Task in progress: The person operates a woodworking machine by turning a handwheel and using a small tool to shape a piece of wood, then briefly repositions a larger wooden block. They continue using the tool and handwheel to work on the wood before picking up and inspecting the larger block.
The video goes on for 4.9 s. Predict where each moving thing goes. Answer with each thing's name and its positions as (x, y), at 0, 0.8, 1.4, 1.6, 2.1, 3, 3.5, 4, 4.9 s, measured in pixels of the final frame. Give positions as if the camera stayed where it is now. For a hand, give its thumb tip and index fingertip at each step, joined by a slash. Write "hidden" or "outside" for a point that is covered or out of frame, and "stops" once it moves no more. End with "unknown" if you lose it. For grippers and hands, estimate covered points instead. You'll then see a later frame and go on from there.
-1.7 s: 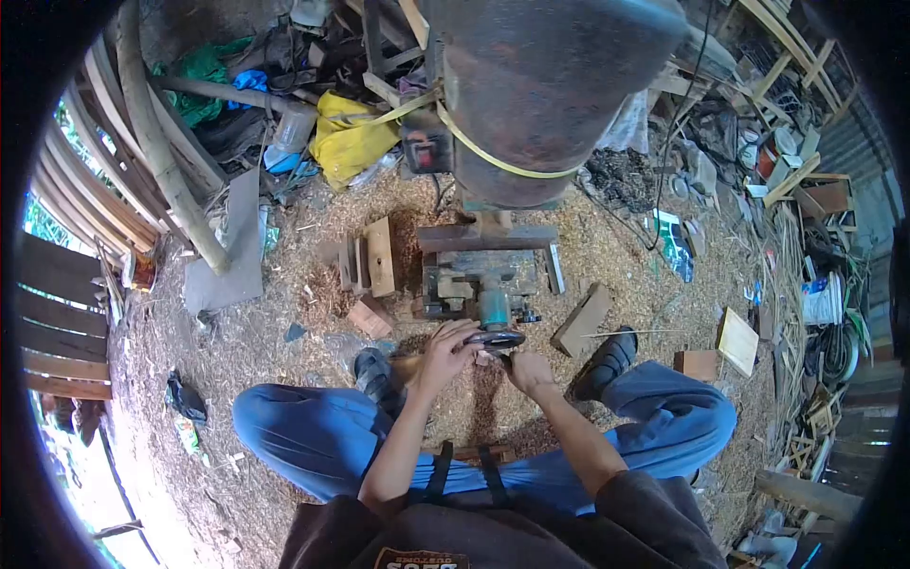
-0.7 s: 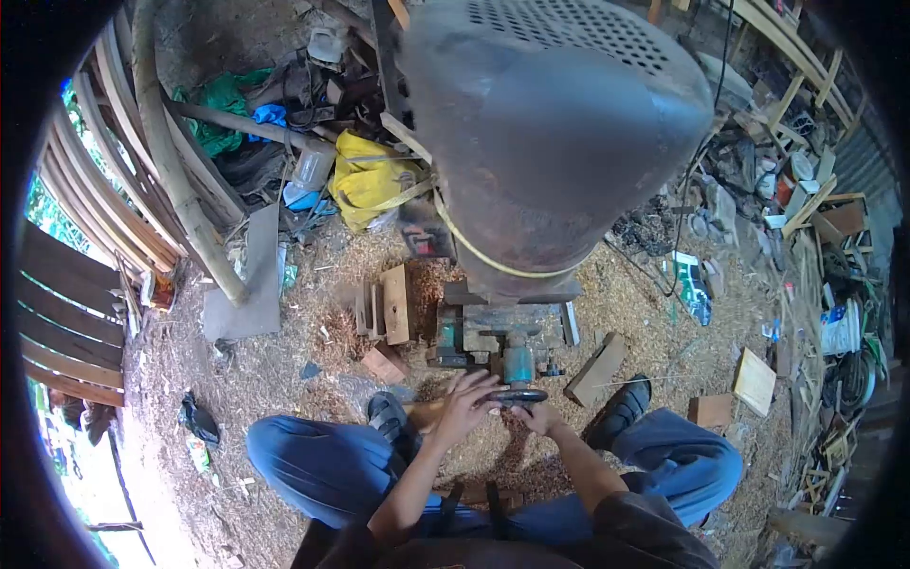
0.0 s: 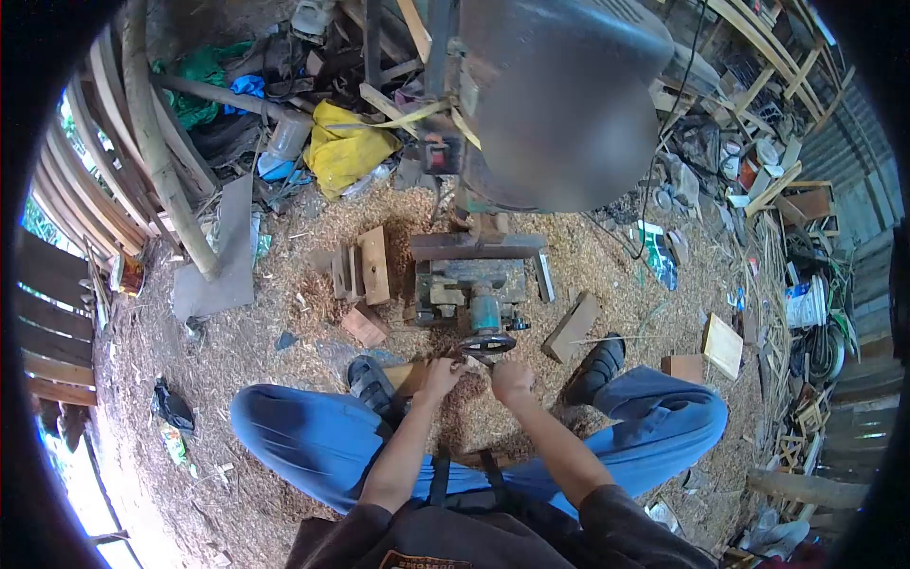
metal lever with black ball knob: (486, 363) (514, 370) (496, 372) (488, 369) (498, 374) (486, 379) (489, 369) (509, 369) (509, 369)
left hand: (469, 366)/(456, 366) (463, 361)/(450, 343) (457, 362)/(454, 351) (458, 366)/(455, 355) (455, 330)/(452, 318) (487, 352)/(486, 337) (492, 351)/(489, 335) (511, 315)/(510, 304) (531, 299)/(525, 276)
right hand: (488, 369)/(502, 376) (497, 360)/(497, 376) (488, 363)/(495, 378) (485, 364)/(500, 375) (489, 366)/(493, 373) (478, 372)/(481, 373) (481, 372)/(479, 372) (534, 328)/(535, 331) (532, 302)/(531, 286)

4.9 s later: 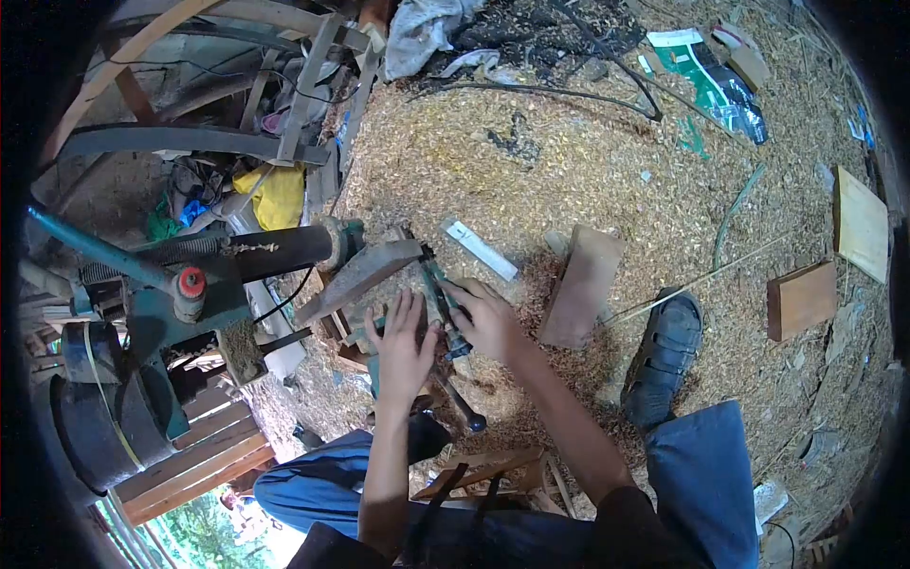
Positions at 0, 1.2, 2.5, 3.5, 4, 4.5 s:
metal lever with black ball knob: (461, 404) (461, 404) (461, 404) (461, 404) (452, 406) (469, 387)
left hand: (435, 327)/(417, 295) (430, 316)/(418, 293) (431, 314)/(419, 295) (357, 386)/(347, 367) (376, 424)/(375, 407) (372, 424)/(373, 405)
right hand: (459, 311)/(451, 287) (440, 287)/(431, 273) (446, 306)/(436, 294) (444, 313)/(446, 302) (450, 410)/(466, 401) (454, 390)/(476, 372)

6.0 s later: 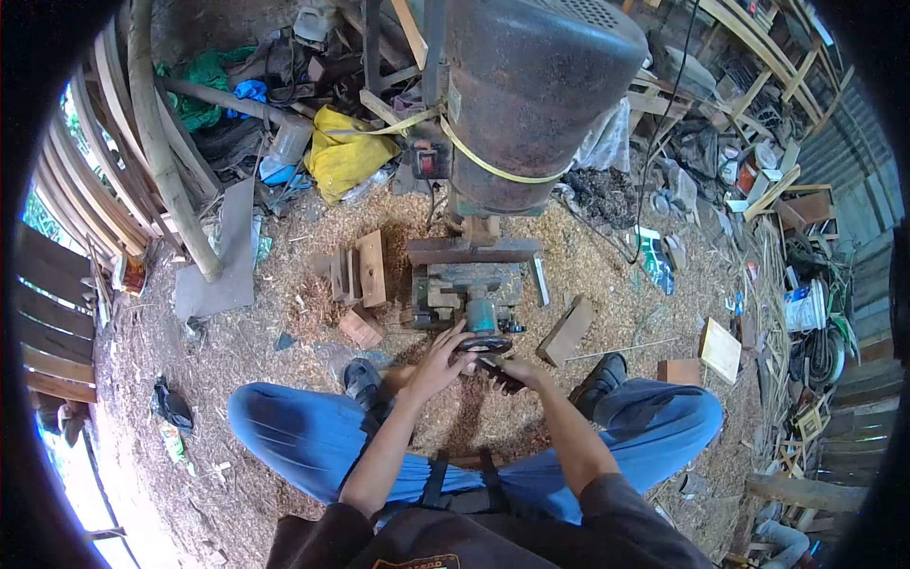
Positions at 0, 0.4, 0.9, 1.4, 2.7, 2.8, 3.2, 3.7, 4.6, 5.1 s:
metal lever with black ball knob: (496, 371) (500, 378) (503, 378) (491, 383) hidden hidden hidden hidden (518, 371) (518, 371)
left hand: (474, 356)/(472, 336) (484, 360)/(471, 320) (494, 349)/(494, 337) (474, 354)/(483, 339) (482, 349)/(478, 312) (479, 352)/(476, 312) (472, 349)/(473, 313) (475, 349)/(475, 312) (488, 350)/(492, 308) (479, 349)/(489, 312)
right hand: (487, 366)/(491, 376) (483, 365)/(475, 374) (487, 366)/(487, 366) (475, 372)/(471, 372) (486, 341)/(498, 323) (482, 340)/(495, 327) (505, 324)/(498, 319) (505, 323)/(499, 320) (521, 317)/(513, 311) (513, 320)/(504, 314)

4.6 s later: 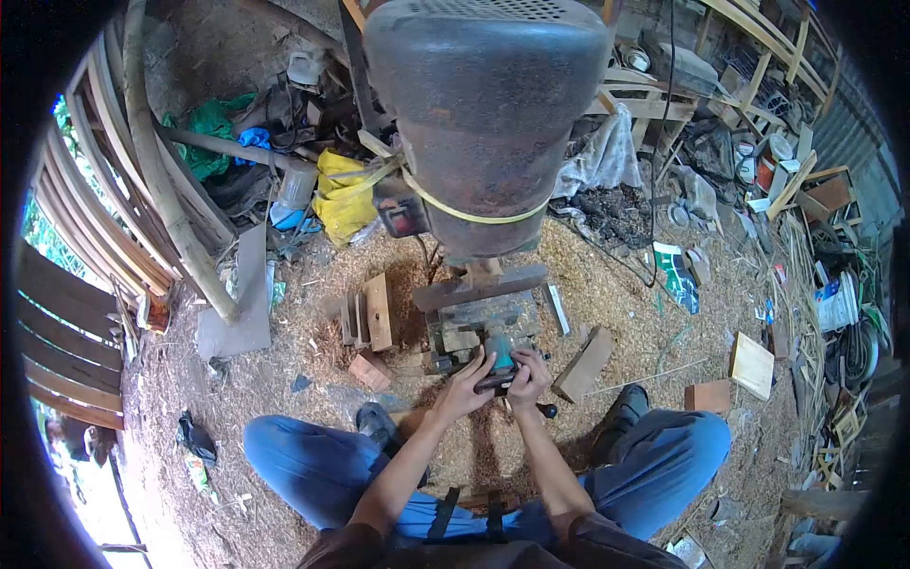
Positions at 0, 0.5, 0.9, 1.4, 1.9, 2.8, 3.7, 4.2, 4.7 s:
black handwheel: (496, 381) (489, 382) (474, 389) (486, 393) stops
slotted wooden block: (583, 364) (583, 364) (583, 364) (589, 360) (592, 363) (520, 374) (527, 336) (509, 368) (514, 382)
left hand: (492, 393)/(493, 351) (483, 394)/(489, 356) (477, 399)/(479, 356) (566, 378)/(568, 357) (579, 369)/(577, 353) (499, 398)/(512, 376) (478, 376)/(474, 344) (478, 389)/(493, 362) (488, 399)/(491, 368)
right hand: (520, 361)/(514, 354) (513, 365)/(505, 357) (496, 369)/(494, 364) (579, 361)/(591, 357) (587, 369)/(610, 351) (533, 426)/(541, 355) (550, 398)/(532, 356) (553, 423)/(540, 362) (533, 392)/(538, 380)

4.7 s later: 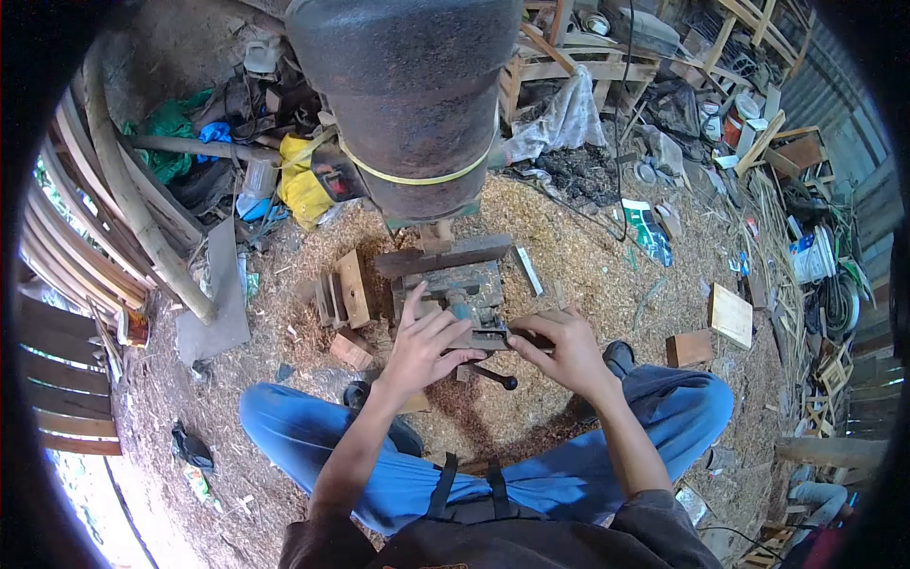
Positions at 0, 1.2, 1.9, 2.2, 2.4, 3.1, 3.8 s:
slotted wooden block: (495, 339) (490, 321) (492, 327) (493, 334) (492, 335) (492, 337) (551, 317)
left hand: (471, 357)/(471, 325) (460, 352)/(453, 325) (458, 340)/(460, 334) (451, 339)/(456, 338) (453, 338)/(455, 334) (460, 352)/(470, 338) (481, 347)/(489, 328)
right hand: (515, 344)/(519, 332) (546, 335)/(538, 314) (541, 337)/(531, 320) (536, 339)/(529, 321) (533, 342)/(530, 319) (530, 353)/(531, 328) (574, 345)/(584, 327)

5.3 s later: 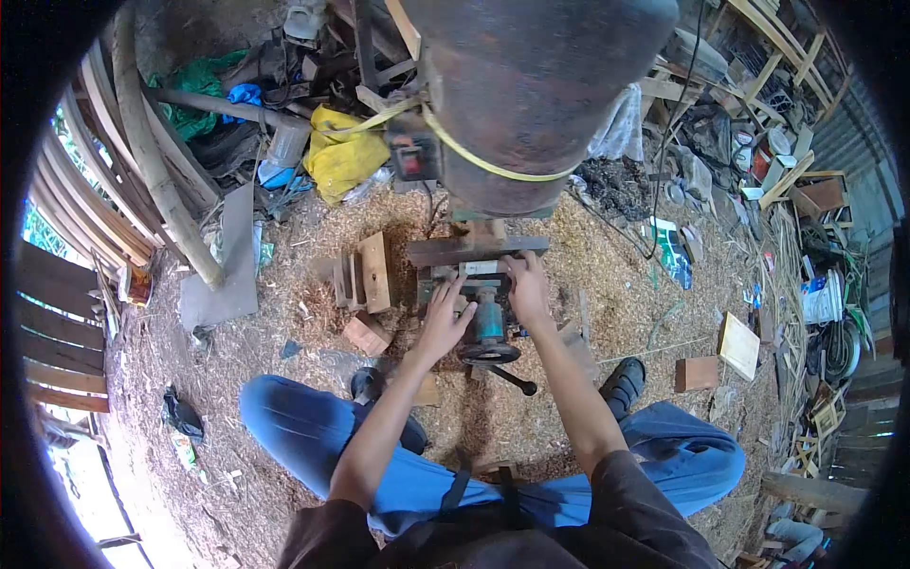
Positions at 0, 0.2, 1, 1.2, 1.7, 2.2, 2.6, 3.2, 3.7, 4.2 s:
slotted wooden block: (574, 350) (574, 350) (574, 350) (574, 350) (572, 348) (577, 342) (577, 312) (556, 265) (536, 265) (542, 267)
left hand: (473, 304)/(463, 273) (465, 300)/(454, 272) (458, 288)/(449, 273) (458, 289)/(447, 274) (551, 324)/(550, 303) (573, 336)/(572, 310) (533, 327)/(548, 288) (454, 298)/(442, 275) (455, 286)/(441, 269) (461, 289)/(448, 272)
right hand: (519, 278)/(509, 255) (524, 284)/(524, 260) (518, 296)/(514, 270) (514, 301)/(512, 272) (584, 325)/(589, 313) (566, 350)/(569, 333) (572, 329)/(568, 309) (576, 277)/(574, 254) (561, 274)/(550, 254) (563, 278)/(555, 257)

